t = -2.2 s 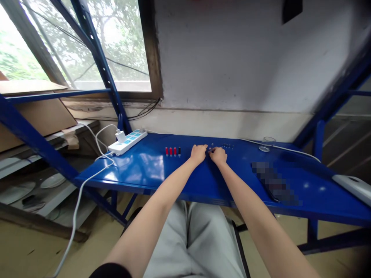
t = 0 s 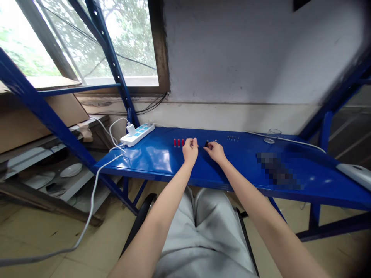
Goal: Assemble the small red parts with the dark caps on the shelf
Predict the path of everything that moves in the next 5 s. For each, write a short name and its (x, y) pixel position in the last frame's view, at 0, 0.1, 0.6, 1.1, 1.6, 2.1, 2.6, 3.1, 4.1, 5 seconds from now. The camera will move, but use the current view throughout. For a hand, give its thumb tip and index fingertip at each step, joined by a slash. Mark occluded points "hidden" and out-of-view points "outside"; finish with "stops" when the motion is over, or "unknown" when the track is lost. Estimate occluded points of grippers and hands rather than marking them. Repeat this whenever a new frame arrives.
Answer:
small dark cylindrical part: (206, 144) (203, 144) (191, 144) (192, 142) (192, 142) (192, 142) (192, 142) (192, 144) (204, 144) (205, 143)
left hand: (196, 140)/(196, 143) (186, 139)/(190, 142) (178, 141)/(183, 143) (189, 139)/(192, 143) (202, 145)/(201, 152) (202, 145)/(201, 152) (192, 141)/(195, 146) (183, 140)/(188, 144) (205, 146)/(203, 143) (203, 144)/(202, 144)
right hand: (205, 147)/(206, 148) (201, 148)/(203, 148) (191, 148)/(192, 148) (198, 149)/(198, 146) (209, 146)/(208, 148) (208, 148)/(206, 150) (206, 150)/(204, 151) (193, 149)/(193, 148) (205, 148)/(204, 148) (210, 142)/(209, 149)

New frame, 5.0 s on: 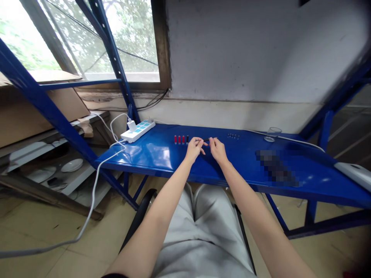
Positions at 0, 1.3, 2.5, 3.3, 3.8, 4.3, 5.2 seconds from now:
small dark cylindrical part: (206, 140) (205, 141) (207, 141) (204, 143) (211, 138) (211, 136) (213, 136)
right hand: (210, 138)/(209, 146) (210, 138)/(210, 147) (210, 139)/(209, 141) (204, 145)/(204, 148) (209, 137)/(211, 141) (211, 138)/(212, 139) (213, 138)/(214, 138)

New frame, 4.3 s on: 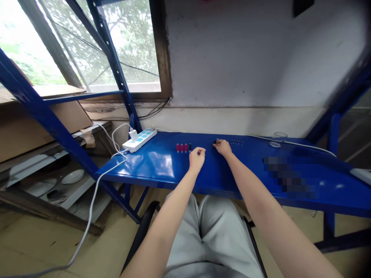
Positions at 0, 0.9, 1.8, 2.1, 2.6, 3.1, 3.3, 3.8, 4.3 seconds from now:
small dark cylindrical part: (190, 147) (190, 147) (190, 147) (190, 147) (190, 148) (197, 143) (209, 141) (207, 146) (208, 147)
left hand: (203, 150)/(206, 151) (204, 151)/(207, 152) (184, 145)/(189, 150) (181, 148)/(185, 152) (182, 147)/(186, 152) (184, 147)/(188, 151) (189, 145)/(193, 150) (205, 149)/(206, 147) (205, 148)/(206, 147)
right hand: (214, 145)/(215, 146) (216, 145)/(217, 145) (221, 147)/(221, 144) (197, 152)/(197, 149) (189, 152)/(190, 149) (197, 147)/(195, 144) (209, 143)/(207, 138) (212, 147)/(206, 143) (213, 144)/(212, 152)

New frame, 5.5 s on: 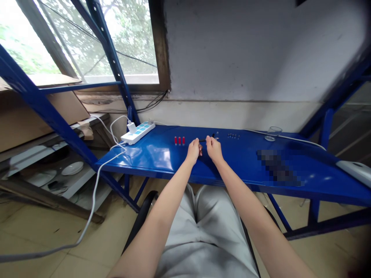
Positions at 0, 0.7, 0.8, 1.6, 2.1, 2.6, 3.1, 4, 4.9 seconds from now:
small dark cylindrical part: (202, 141) (202, 140) (202, 140) (202, 142) (202, 141) (206, 139) (201, 144) (213, 142) (213, 139)
left hand: (198, 137)/(200, 145) (198, 141)/(200, 140) (199, 141)/(201, 140) (197, 139)/(198, 145) (197, 138)/(196, 146) (193, 136)/(196, 143) (199, 138)/(199, 143) (198, 141)/(201, 143) (201, 144)/(204, 146)
right hand: (208, 137)/(207, 145) (206, 139)/(204, 138) (207, 138)/(205, 140) (207, 137)/(205, 145) (207, 137)/(206, 146) (213, 135)/(211, 144) (199, 144)/(200, 146) (211, 143)/(212, 144) (212, 141)/(214, 141)

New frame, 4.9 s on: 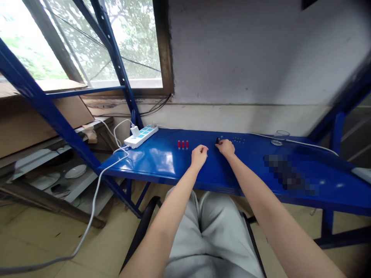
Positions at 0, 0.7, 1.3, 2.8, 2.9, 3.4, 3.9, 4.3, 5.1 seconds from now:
small red cylindrical part: (187, 144) (187, 144) (187, 144) (196, 144) (199, 145) (206, 146) (206, 147) (199, 147) (200, 147)
left hand: (206, 148)/(209, 151) (206, 149)/(209, 151) (206, 149)/(210, 151) (194, 142)/(191, 141) (197, 143)/(196, 143) (205, 146)/(203, 147) (201, 142)/(202, 151) (195, 141)/(196, 150) (204, 148)/(202, 148)
right hand: (217, 145)/(218, 145) (220, 146)/(221, 147) (220, 148)/(223, 148) (196, 145)/(194, 144) (201, 146)/(197, 144) (212, 146)/(207, 142) (212, 143)/(209, 150) (205, 149)/(203, 148) (221, 151)/(220, 150)

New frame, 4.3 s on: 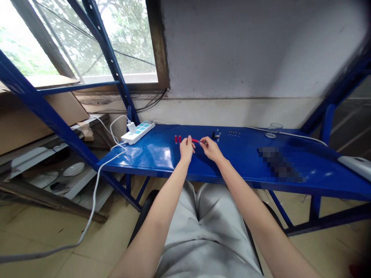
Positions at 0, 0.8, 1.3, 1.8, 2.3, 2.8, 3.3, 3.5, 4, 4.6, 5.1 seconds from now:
small red cylindrical part: (195, 141) (196, 141) (197, 142) (209, 142) (214, 139) (215, 139) (217, 139) stops
left hand: (191, 135)/(193, 144) (200, 142)/(198, 142) (201, 144)/(199, 143) (212, 145)/(210, 145) (215, 141)/(212, 142) (215, 142)/(212, 141) (205, 145)/(204, 143) (202, 147)/(201, 146) (192, 152)/(193, 150) (183, 144)/(179, 133) (181, 142)/(184, 139)
right hand: (201, 143)/(199, 142) (216, 145)/(216, 144) (218, 144)/(219, 144) (219, 143)/(219, 144) (219, 143)/(219, 143) (218, 142)/(219, 143) (218, 143)/(219, 143) (218, 143)/(219, 143) (219, 144)/(221, 144) (207, 147)/(210, 152) (206, 147)/(210, 152)

